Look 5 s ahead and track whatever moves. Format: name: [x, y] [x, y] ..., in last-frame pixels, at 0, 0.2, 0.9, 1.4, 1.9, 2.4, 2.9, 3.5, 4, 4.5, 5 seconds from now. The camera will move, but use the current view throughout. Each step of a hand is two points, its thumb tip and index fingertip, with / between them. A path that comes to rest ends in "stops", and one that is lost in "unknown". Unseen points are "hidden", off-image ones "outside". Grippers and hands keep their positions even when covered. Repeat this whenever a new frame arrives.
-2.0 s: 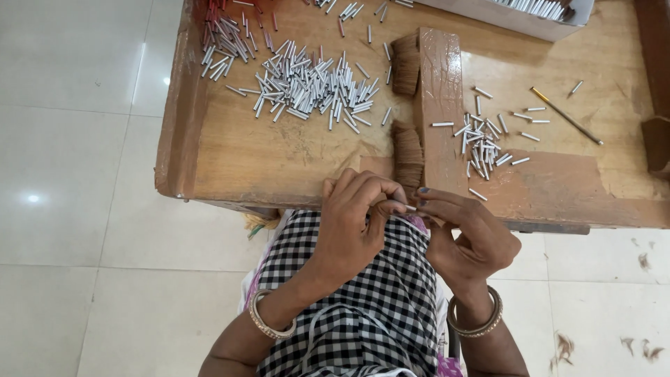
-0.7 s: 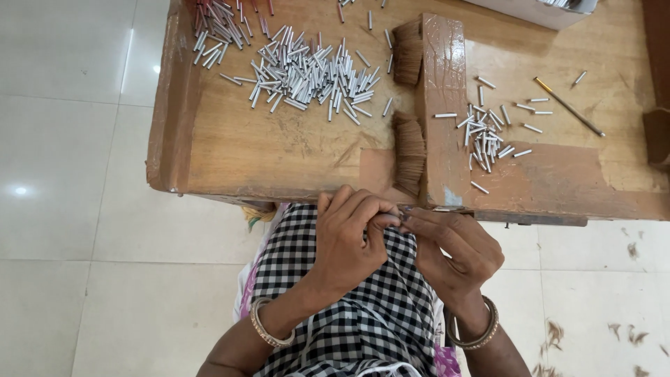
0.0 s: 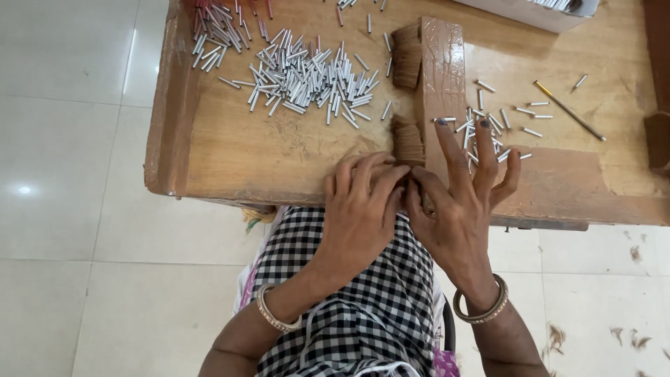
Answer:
small silver tube: hidden hidden hidden hidden [358, 149] [411, 209] [399, 199] [402, 208] [403, 219] [427, 182] [452, 142]
tuft of brown bristles: hidden [409, 181] [423, 199] [413, 209] [418, 199] [418, 202] [404, 200] hidden hidden hidden hidden
left hand: [399, 192]/[401, 164] [402, 188]/[403, 170] [417, 206]/[415, 198] [413, 217]/[411, 209] [348, 149]/[350, 137] [396, 204]/[399, 197] [396, 196]/[390, 190] [390, 199]/[391, 197] [392, 214]/[392, 215] [391, 207]/[388, 162] [401, 193]/[403, 176]
right hand: [412, 184]/[416, 179] [415, 185]/[420, 180] [424, 207]/[436, 194] [425, 206]/[424, 203] [440, 200]/[432, 196] [438, 202]/[432, 205] [421, 204]/[415, 193] [423, 199]/[418, 200] [428, 210]/[419, 215] [408, 185]/[412, 179] [426, 199]/[428, 195]

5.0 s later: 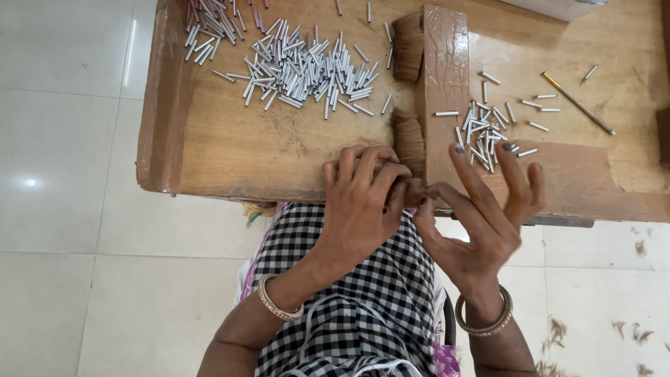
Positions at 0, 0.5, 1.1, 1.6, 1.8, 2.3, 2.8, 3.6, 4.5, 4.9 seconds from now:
small silver tube: hidden hidden hidden [371, 151] [413, 204] [404, 200] [392, 197] [388, 196] [451, 166] [451, 161]
left hand: [401, 190]/[403, 172] [415, 206]/[413, 198] [405, 207]/[404, 199] [356, 149]/[353, 140] [391, 199]/[400, 188] [391, 193]/[391, 190] [382, 192]/[383, 186] [372, 197]/[377, 188] [390, 199]/[386, 159] [393, 190]/[383, 139]
right hand: [427, 196]/[429, 192] [416, 215]/[443, 186] [429, 199]/[420, 195] [441, 197]/[434, 192] [433, 199]/[435, 199] [438, 197]/[428, 199] [416, 197]/[407, 188] [416, 198]/[418, 186] [463, 176]/[470, 165] [410, 169]/[409, 162]

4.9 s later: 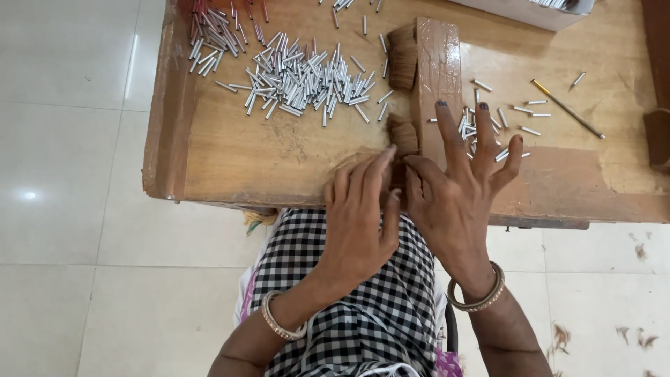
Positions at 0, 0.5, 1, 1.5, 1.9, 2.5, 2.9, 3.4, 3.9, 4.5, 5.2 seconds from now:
small silver tube: [449, 168] [449, 161] [449, 154] stops
small silver tube: hidden hidden hidden hidden [372, 144] [415, 208] [405, 201] [404, 200] [400, 203] [402, 216] [404, 219]
tuft of brown bristles: hidden [414, 190] [421, 199] [420, 201] [422, 197] [426, 207] [412, 202] hidden hidden hidden hidden
left hand: [393, 197]/[382, 147] [400, 184]/[401, 164] [413, 202]/[410, 194] [412, 205]/[410, 197] [361, 145]/[362, 138] [401, 202]/[401, 199] [392, 194]/[393, 194] [386, 196]/[387, 192] [384, 200]/[389, 197] [383, 210]/[394, 209] [377, 218]/[394, 219]
right hand: [409, 176]/[408, 169] [427, 195]/[429, 186] [437, 196]/[435, 194] [440, 199]/[436, 196] [441, 200]/[436, 194] [443, 199]/[436, 204] [432, 206]/[426, 198] [420, 196]/[422, 178] [411, 200]/[416, 196] [420, 212]/[417, 207] [425, 212]/[419, 216]

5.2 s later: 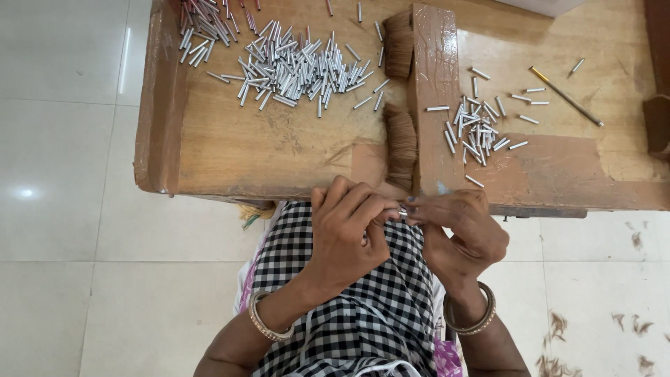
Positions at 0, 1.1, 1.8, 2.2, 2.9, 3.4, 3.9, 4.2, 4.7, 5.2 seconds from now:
small silver tube: [362, 103] [362, 103] [362, 103] [362, 103] [418, 199] [406, 197] [392, 191] [397, 200] [398, 211] hidden
tuft of brown bristles: hidden [405, 171] [419, 196] [418, 196] [421, 192] [416, 196] hidden hidden hidden hidden
left hand: [375, 211]/[391, 212] [397, 175]/[397, 158] [405, 198]/[411, 189] [407, 193]/[405, 187] [393, 195]/[404, 186] [385, 191]/[391, 182] [377, 190]/[385, 181] [374, 194]/[382, 187] [376, 205]/[386, 205] [393, 209]/[381, 160]
right hand: [423, 205]/[417, 209] [410, 177]/[413, 169] [444, 188]/[434, 186] [436, 192]/[429, 190] [435, 197]/[436, 196] [439, 196]/[428, 192] [424, 197]/[411, 184] [422, 192]/[418, 190] [423, 210]/[416, 210] [413, 172]/[416, 169]

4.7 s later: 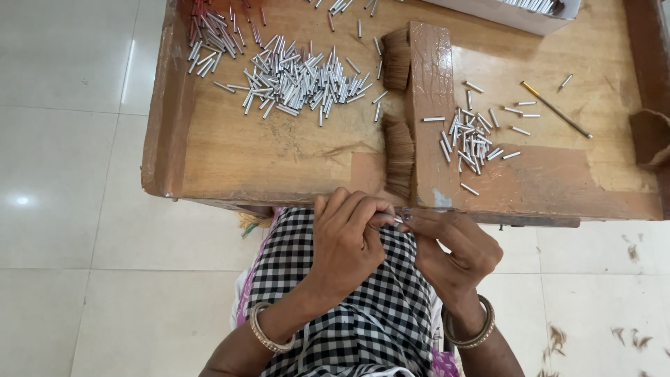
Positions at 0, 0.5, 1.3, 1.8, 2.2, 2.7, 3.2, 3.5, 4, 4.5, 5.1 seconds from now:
small silver tube: hidden hidden hidden hidden hidden [329, 136] [404, 214] [397, 209] [390, 202] [392, 204] [398, 227]
left hand: [376, 212]/[386, 213] [394, 216]/[382, 169] [398, 191]/[401, 170] [410, 209]/[408, 203] [407, 213]/[404, 207] [318, 143]/[316, 134] [385, 206]/[390, 201] [381, 201]/[383, 194] [375, 203]/[381, 193] [371, 209]/[380, 197] [380, 222]/[389, 222]
right hand: [423, 218]/[416, 218] [413, 181]/[416, 178] [431, 204]/[432, 199] [433, 202]/[430, 199] [421, 207]/[417, 202] [432, 200]/[422, 198] [430, 206]/[426, 207] [427, 203]/[419, 203] [414, 209]/[407, 198] [398, 210]/[401, 209] [418, 219]/[410, 225]

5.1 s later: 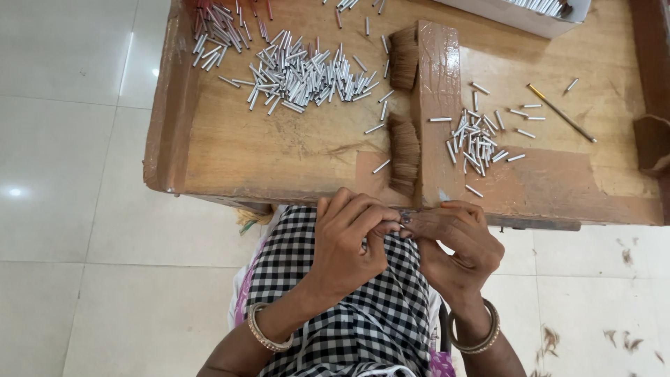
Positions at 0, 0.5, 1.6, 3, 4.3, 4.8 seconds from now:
small silver tube: [381, 167] [381, 167] [381, 167] [419, 214] [391, 200] [400, 215]
left hand: [384, 219]/[393, 219] [391, 214]/[384, 167] [418, 211]/[415, 201] [398, 207]/[402, 206] [375, 198]/[381, 192] [380, 209]/[389, 210]
right hand: [423, 217]/[415, 223] [408, 182]/[410, 175] [423, 210]/[440, 192] [440, 206]/[436, 208] [426, 221]/[415, 213] [418, 213]/[412, 209]

